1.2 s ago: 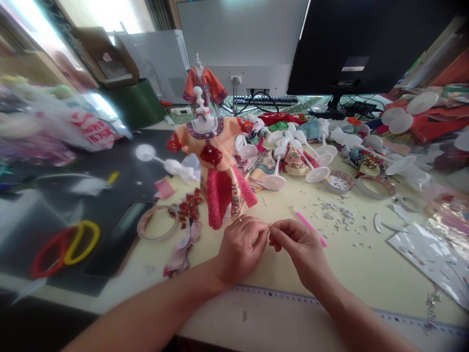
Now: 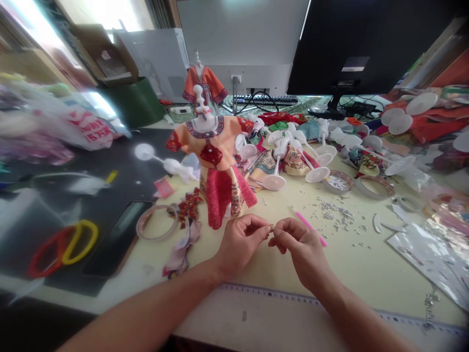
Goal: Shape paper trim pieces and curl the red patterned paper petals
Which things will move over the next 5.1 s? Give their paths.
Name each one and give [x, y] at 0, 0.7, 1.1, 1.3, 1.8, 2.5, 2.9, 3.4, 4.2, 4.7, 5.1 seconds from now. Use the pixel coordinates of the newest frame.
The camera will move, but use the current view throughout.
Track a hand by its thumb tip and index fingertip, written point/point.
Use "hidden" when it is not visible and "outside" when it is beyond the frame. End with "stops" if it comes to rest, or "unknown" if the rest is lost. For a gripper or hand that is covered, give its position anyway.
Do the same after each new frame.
small gold ornament: [271, 228] [270, 228] [271, 228] [269, 226] [264, 219] [267, 223] [270, 226] [266, 234] [266, 225] [265, 225] [269, 232]
left hand: [271, 228]/[270, 232] [266, 228]/[271, 232] [268, 229]/[269, 234] [266, 224]/[267, 226] [264, 218]/[263, 220] [267, 224]/[265, 226] [269, 226]/[266, 228] [267, 228]/[265, 230] [268, 224]/[264, 227] [265, 224]/[264, 227] [274, 230]/[267, 234]
right hand: [274, 231]/[276, 237] [272, 230]/[273, 236] [274, 232]/[275, 236] [274, 233]/[276, 238] [295, 218]/[296, 223] [340, 176]/[348, 181] [324, 193]/[321, 196] [271, 234]/[267, 228] [276, 244]/[277, 255] [281, 233]/[279, 233] [276, 237]/[271, 231]

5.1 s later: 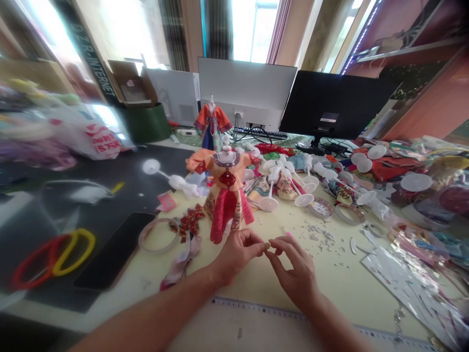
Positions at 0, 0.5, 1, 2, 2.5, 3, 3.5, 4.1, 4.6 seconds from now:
left hand: [271, 244]/[264, 248] [270, 243]/[268, 249] [268, 250]/[274, 246] [241, 222]/[249, 215] [220, 160]/[221, 154] [223, 165]/[225, 158] [220, 162]/[223, 154] [190, 149]/[190, 142] [237, 211]/[242, 203]
right hand: [272, 251]/[269, 245] [272, 247]/[272, 251] [272, 243]/[266, 250] [259, 251]/[251, 253] [253, 197]/[253, 186] [251, 163]/[246, 166] [248, 155]/[244, 157] [255, 170]/[250, 171] [253, 209]/[250, 211]

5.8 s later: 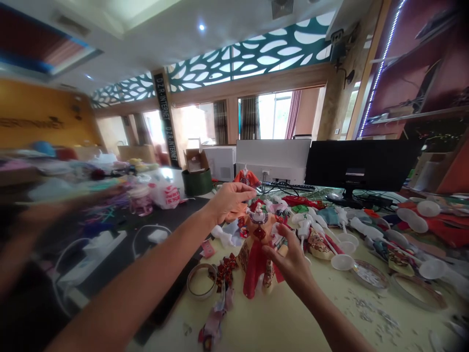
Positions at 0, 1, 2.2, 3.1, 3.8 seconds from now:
left hand: [259, 193]/[256, 194] [264, 204]/[262, 203] [264, 206]/[262, 205] [257, 208]/[263, 204] [258, 209]/[263, 202]
right hand: [266, 245]/[276, 226] [256, 240]/[261, 243] stops

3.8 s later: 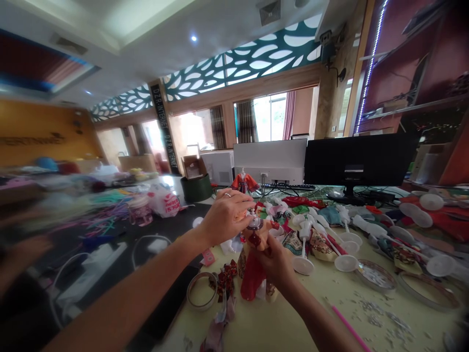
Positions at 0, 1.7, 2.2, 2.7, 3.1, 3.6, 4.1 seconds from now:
left hand: [252, 214]/[258, 206] outside/[324, 346] outside/[308, 337] outside/[304, 335] outside/[294, 334] [216, 264]/[215, 255] [229, 254]/[227, 249]
right hand: [255, 245]/[259, 249] [278, 331]/[274, 324] outside outside outside [285, 339]/outside [282, 338]/outside

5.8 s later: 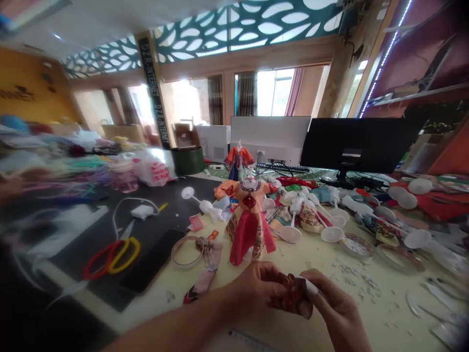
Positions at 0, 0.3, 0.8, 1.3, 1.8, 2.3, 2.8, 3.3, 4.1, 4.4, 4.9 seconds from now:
red patterned petal collar: [293, 295] [292, 288] [292, 277] [299, 304] [281, 311] [284, 304] [286, 313] stops
left hand: [289, 291]/[283, 283] [284, 279]/[276, 280] [280, 274]/[279, 265] [304, 325]/[310, 315] [266, 290]/[274, 256] [294, 332]/[285, 323] [287, 312]/[285, 311] [286, 315]/[287, 304] [289, 312]/[287, 306] [289, 316]/[282, 317] [288, 316]/[285, 312]
right hand: [303, 281]/[300, 291] [308, 273]/[305, 290] [313, 278]/[307, 279] [313, 282]/[307, 279] [310, 275]/[307, 268] [298, 291]/[288, 281] [318, 278]/[307, 275] [311, 291]/[297, 292] [306, 305]/[296, 318] [307, 319]/[308, 339] [309, 313]/[309, 328]

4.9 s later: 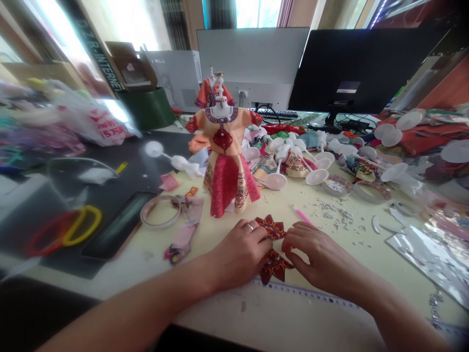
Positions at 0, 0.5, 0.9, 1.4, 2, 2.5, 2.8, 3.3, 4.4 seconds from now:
pink craft pen: [303, 217] [303, 217] [303, 217] [303, 217] [303, 217] [304, 258] [291, 267] [302, 251] [348, 213]
left hand: [271, 254]/[268, 250] [271, 255]/[265, 253] [274, 261]/[267, 260] [271, 248]/[270, 247] [267, 239]/[268, 241] [270, 230]/[271, 222] [277, 243]/[276, 238] [271, 228]/[267, 225] [271, 253]/[269, 251]
right hand: [291, 249]/[290, 260] [291, 252]/[292, 258] [292, 243]/[295, 252] [343, 210]/[341, 213] [308, 219]/[303, 218] [293, 240]/[291, 241] [282, 249]/[282, 253] [296, 246]/[289, 234] [341, 204]/[332, 203]

